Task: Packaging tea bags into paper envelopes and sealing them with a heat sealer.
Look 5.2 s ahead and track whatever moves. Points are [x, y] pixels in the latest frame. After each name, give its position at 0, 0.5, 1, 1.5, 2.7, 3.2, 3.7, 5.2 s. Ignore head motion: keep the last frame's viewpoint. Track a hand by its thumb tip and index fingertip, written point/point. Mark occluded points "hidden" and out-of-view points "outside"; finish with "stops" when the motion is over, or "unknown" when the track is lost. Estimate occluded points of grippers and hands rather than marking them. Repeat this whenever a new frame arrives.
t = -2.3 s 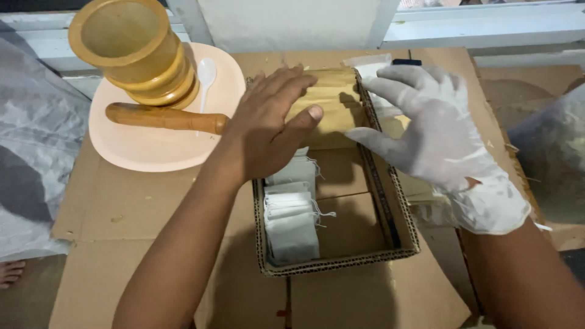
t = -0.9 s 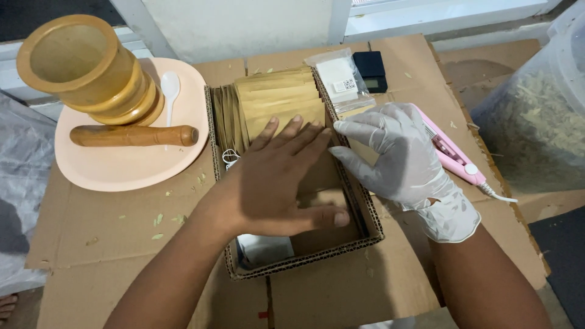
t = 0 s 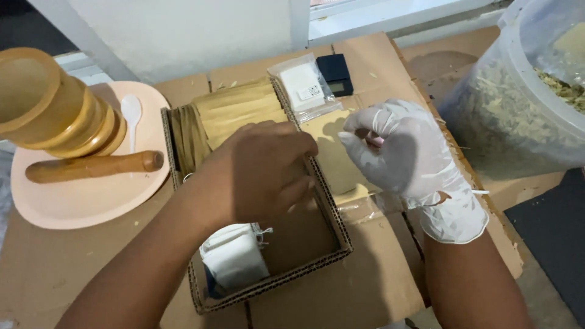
white tea bag: hidden hidden [221, 185] [224, 185] [222, 177] [241, 157] [252, 156] hidden
left hand: [308, 182]/[297, 174] [226, 196]/[230, 176] [174, 189]/[189, 188] [178, 187]/[192, 187] [194, 180]/[204, 174] [203, 174]/[209, 148] [228, 172]/[240, 155] [287, 176]/[286, 152]
right hand: [346, 133]/[346, 133] [281, 184]/[281, 177] [231, 191]/[222, 170] [222, 185]/[200, 178] [225, 173]/[213, 167] [252, 141]/[251, 132] [256, 140]/[257, 154] [314, 148]/[310, 127]

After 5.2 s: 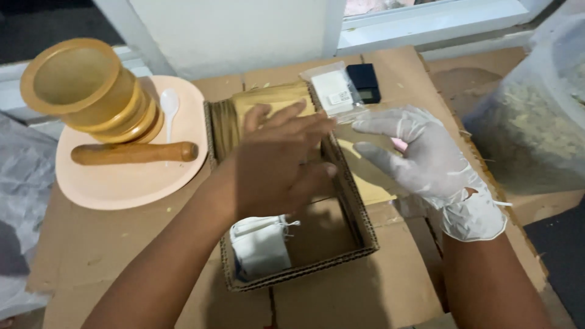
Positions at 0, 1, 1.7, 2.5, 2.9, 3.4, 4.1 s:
white tea bag: hidden [283, 134] [290, 143] [283, 147] [281, 149] [279, 151] [278, 154]
pink heat sealer: [400, 144] [433, 113] [355, 125] [324, 126] [314, 125] [296, 127] [296, 130]
left hand: [333, 169]/[327, 149] [395, 138]/[414, 89] [278, 143]/[270, 116] [272, 144]/[258, 130] [273, 143]/[251, 128] [266, 144]/[241, 131] [263, 149]/[246, 136]
right hand: [357, 146]/[353, 127] [414, 137]/[433, 124] [332, 114]/[321, 107] [305, 140]/[305, 119] [296, 139]/[298, 115] [285, 142]/[285, 119] [286, 145]/[286, 122]

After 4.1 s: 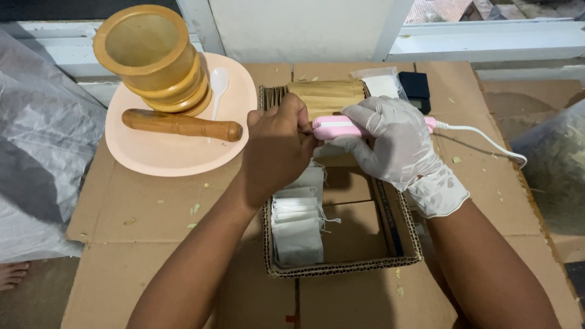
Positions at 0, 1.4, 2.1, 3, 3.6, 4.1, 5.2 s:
left hand: [314, 142]/[303, 125] [324, 149]/[319, 124] [315, 143]/[314, 131] [317, 146]/[317, 133] [323, 143]/[318, 131] [325, 142]/[318, 131] [317, 136]/[318, 129]

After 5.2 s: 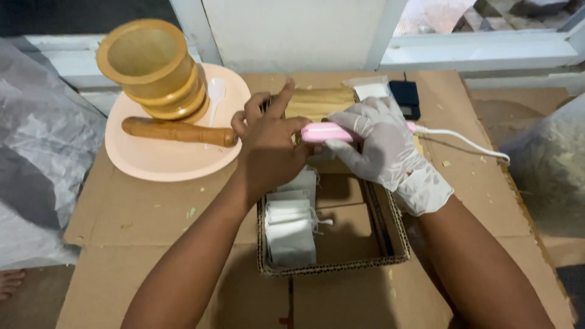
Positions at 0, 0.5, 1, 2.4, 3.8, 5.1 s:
left hand: [308, 140]/[309, 133] [309, 144]/[309, 135] [308, 143]/[309, 135] [315, 145]/[317, 138] [316, 147]/[313, 134] [323, 148]/[307, 111]
right hand: [330, 148]/[332, 121] [330, 148]/[330, 121] [329, 147]/[333, 120] [317, 151]/[320, 94] [322, 139]/[324, 118] [328, 145]/[332, 109]

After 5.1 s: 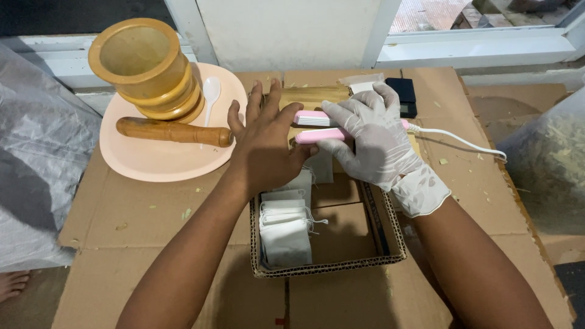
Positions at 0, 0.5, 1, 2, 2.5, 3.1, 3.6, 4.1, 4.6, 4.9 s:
pink heat sealer: [346, 127] [346, 127] [344, 127] [345, 132] [360, 128] [411, 147] [443, 142] [443, 147] [470, 173] [470, 173]
left hand: [318, 147]/[301, 109] [322, 141]/[300, 101] [316, 146]/[300, 105] [321, 156]/[306, 127] [326, 152]/[309, 100] [353, 151]/[358, 115] [439, 152]/[448, 129] [440, 147]/[443, 132] [390, 148]/[393, 136] [397, 140]/[395, 136]
right hand: [322, 143]/[326, 106] [319, 142]/[330, 105] [320, 143]/[328, 106] [325, 145]/[325, 114] [343, 146]/[342, 103] [402, 164]/[371, 121] [439, 158]/[462, 136] [454, 145]/[462, 135] [411, 179]/[415, 153] [406, 178]/[413, 147]

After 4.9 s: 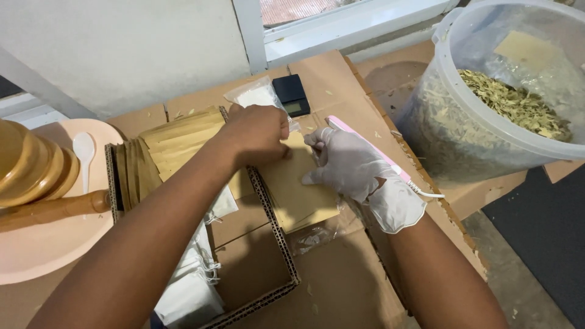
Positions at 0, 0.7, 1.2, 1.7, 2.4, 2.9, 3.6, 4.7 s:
brown paper envelope: [295, 183] [294, 178] [287, 133] [203, 160] [158, 172] [164, 154] [148, 152] [159, 172]
left hand: [283, 149]/[280, 145] [284, 144]/[277, 138] [266, 110]/[269, 111] [177, 190]/[120, 110] [188, 198]/[125, 143] [133, 175]/[101, 141] [139, 175]/[111, 149] [183, 192]/[131, 134]
right hand: [304, 184]/[308, 148] [301, 166]/[306, 154] [299, 139]/[302, 129] [238, 159]/[232, 125] [187, 167]/[187, 132] [205, 147]/[210, 117] [204, 142]/[209, 121] [199, 161]/[196, 135]

